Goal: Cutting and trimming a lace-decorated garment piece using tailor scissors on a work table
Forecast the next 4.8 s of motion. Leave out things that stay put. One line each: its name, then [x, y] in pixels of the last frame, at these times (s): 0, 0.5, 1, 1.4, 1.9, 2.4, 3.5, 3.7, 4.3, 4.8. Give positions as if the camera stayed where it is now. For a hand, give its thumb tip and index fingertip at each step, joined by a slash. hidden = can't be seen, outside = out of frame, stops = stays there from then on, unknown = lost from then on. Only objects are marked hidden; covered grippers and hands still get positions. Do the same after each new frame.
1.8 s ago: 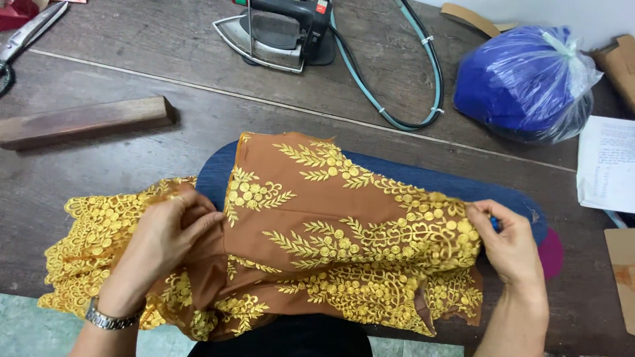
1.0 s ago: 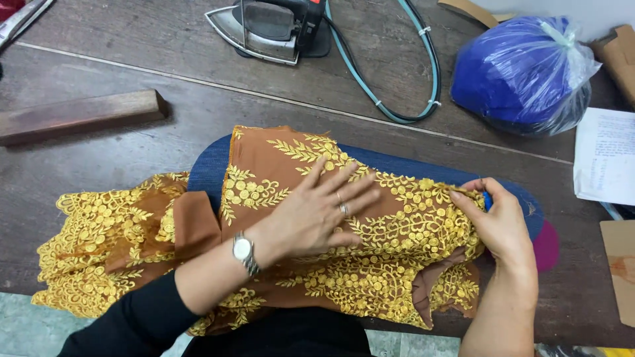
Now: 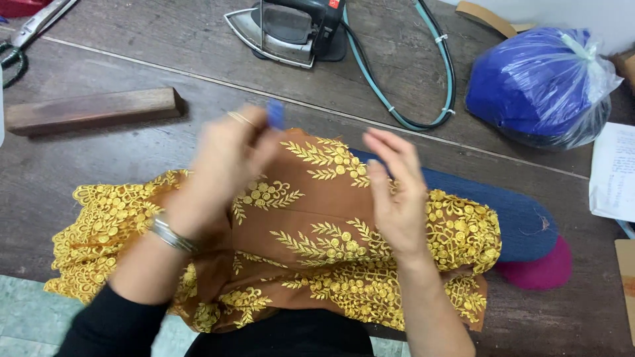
blue seam ripper: [276, 114] [174, 134] [176, 143] stops
left hand: [279, 135]/[273, 129] [174, 148]/[158, 147] [233, 188]/[219, 184] [237, 200]/[220, 208] [321, 237]/[347, 211] [371, 238]/[387, 194] [272, 208]/[264, 165] [270, 206]/[263, 164] [253, 207]/[234, 205] [252, 209]/[234, 190]
right hand: [374, 162]/[363, 137] [462, 188]/[467, 178] [479, 221]/[486, 225] [477, 205]/[483, 214] [472, 195]/[480, 202] [421, 216]/[436, 172] [292, 218]/[280, 174] [361, 172]/[350, 137] [471, 224]/[482, 222] [478, 216]/[487, 220]

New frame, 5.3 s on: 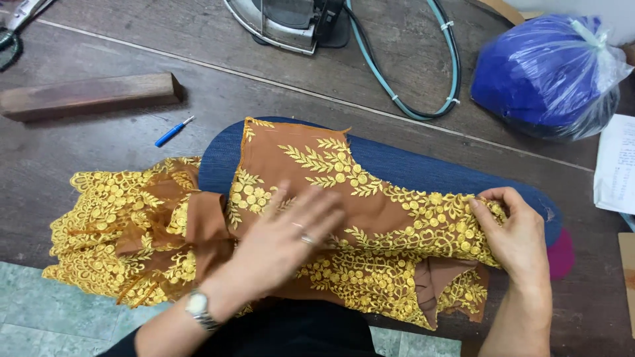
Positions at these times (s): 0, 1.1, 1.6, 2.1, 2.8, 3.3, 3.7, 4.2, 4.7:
brown garment with gold lace: [292, 246] [287, 244] [287, 244] [285, 248] [278, 236] [280, 233] [278, 227] [277, 226] [281, 231]
left hand: [301, 238]/[343, 211] [325, 186]/[337, 149] [324, 183]/[338, 148] [213, 163]/[223, 140] [236, 194]/[234, 167] [316, 216]/[302, 159] [296, 168]/[287, 120] [284, 156]/[275, 110] [247, 223]/[243, 204]
right hand: [473, 202]/[480, 203] [370, 200]/[369, 160] [356, 236]/[350, 196] [272, 244]/[261, 194] [261, 223]/[243, 178] [308, 207]/[301, 157] [307, 182]/[299, 138] [318, 162]/[313, 118] [356, 241]/[361, 224]

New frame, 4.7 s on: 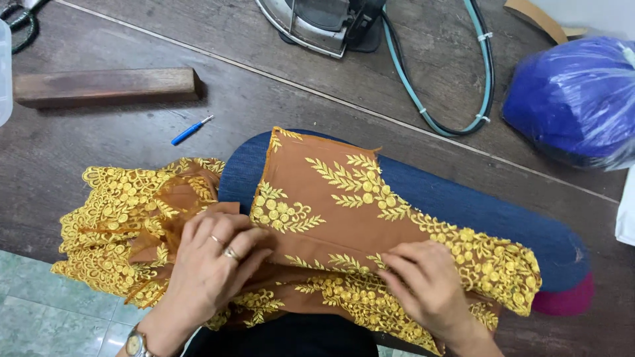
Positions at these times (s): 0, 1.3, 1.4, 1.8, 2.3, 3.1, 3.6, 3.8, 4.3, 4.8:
brown garment with gold lace: [306, 263] [305, 287] [306, 284] [304, 279] [301, 276] stops
left hand: [269, 250]/[266, 230] [322, 267]/[328, 215] [322, 256]/[328, 207] [320, 226]/[328, 179] [320, 220]/[328, 174] [314, 219]/[317, 179] [313, 218]/[317, 181] [313, 218]/[317, 181] [340, 177]/[337, 160] [341, 172]/[333, 165]
right hand: [379, 273]/[387, 256] [327, 283]/[323, 238] [322, 276]/[320, 226] [326, 244]/[325, 193] [330, 224]/[331, 175] [379, 193]/[370, 171] [369, 194]/[365, 177] [375, 193]/[369, 179] [355, 204]/[356, 189] [355, 203]/[355, 187]

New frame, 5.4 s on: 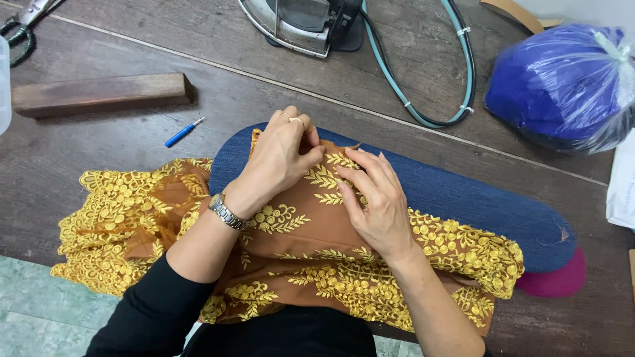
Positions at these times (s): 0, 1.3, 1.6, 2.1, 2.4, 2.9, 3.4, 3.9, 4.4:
left hand: [320, 151]/[312, 146] [335, 158]/[334, 129] [328, 164]/[328, 167] [313, 177]/[320, 177] [316, 177]/[319, 176] [312, 163]/[321, 140] [290, 149]/[300, 125] [170, 125]/[166, 112] [57, 46]/[40, 20]
right hand: [338, 183]/[337, 171] [364, 152]/[364, 151] [369, 155]/[368, 148] [361, 150]/[357, 151] [358, 151]/[353, 152] [372, 145]/[363, 141] [349, 152]/[338, 158] stops

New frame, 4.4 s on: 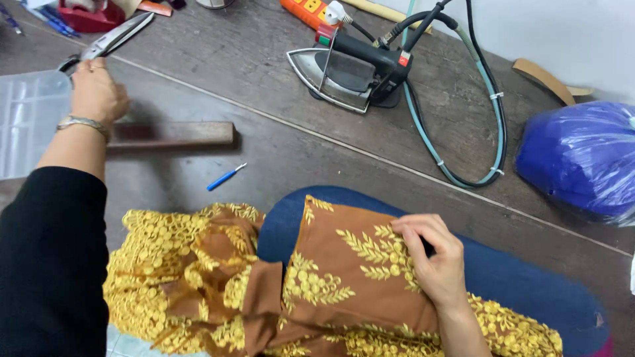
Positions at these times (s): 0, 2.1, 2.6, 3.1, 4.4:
large green-handled tailor scissors: [96, 51] hidden [417, 283] [490, 333] [522, 310]
right hand: [404, 226]/[393, 233] [467, 222]/[435, 225] outside/[428, 277] [466, 354]/[458, 347] [552, 337]/[518, 297]

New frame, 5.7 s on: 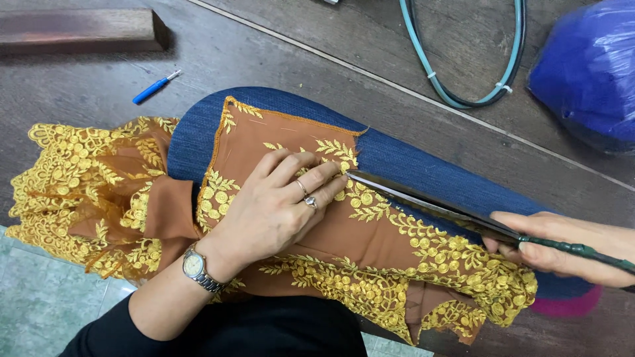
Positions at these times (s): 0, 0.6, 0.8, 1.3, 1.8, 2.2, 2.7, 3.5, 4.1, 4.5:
large green-handled tailor scissors: [491, 229] [487, 230] [487, 231] [464, 158] [404, 146] stops
left hand: [330, 198]/[345, 179] [329, 192]/[342, 177] [328, 193]/[341, 177] [328, 198]/[340, 184] [325, 151]/[327, 144] [333, 157]/[344, 141] [337, 156]/[347, 147] [338, 127]/[339, 119] [309, 131]/[305, 122] [313, 132]/[303, 127]
right hand: [530, 254]/[488, 231] [515, 256]/[485, 239] [500, 257]/[491, 257] [447, 204]/[432, 202] [378, 178]/[373, 181] stops

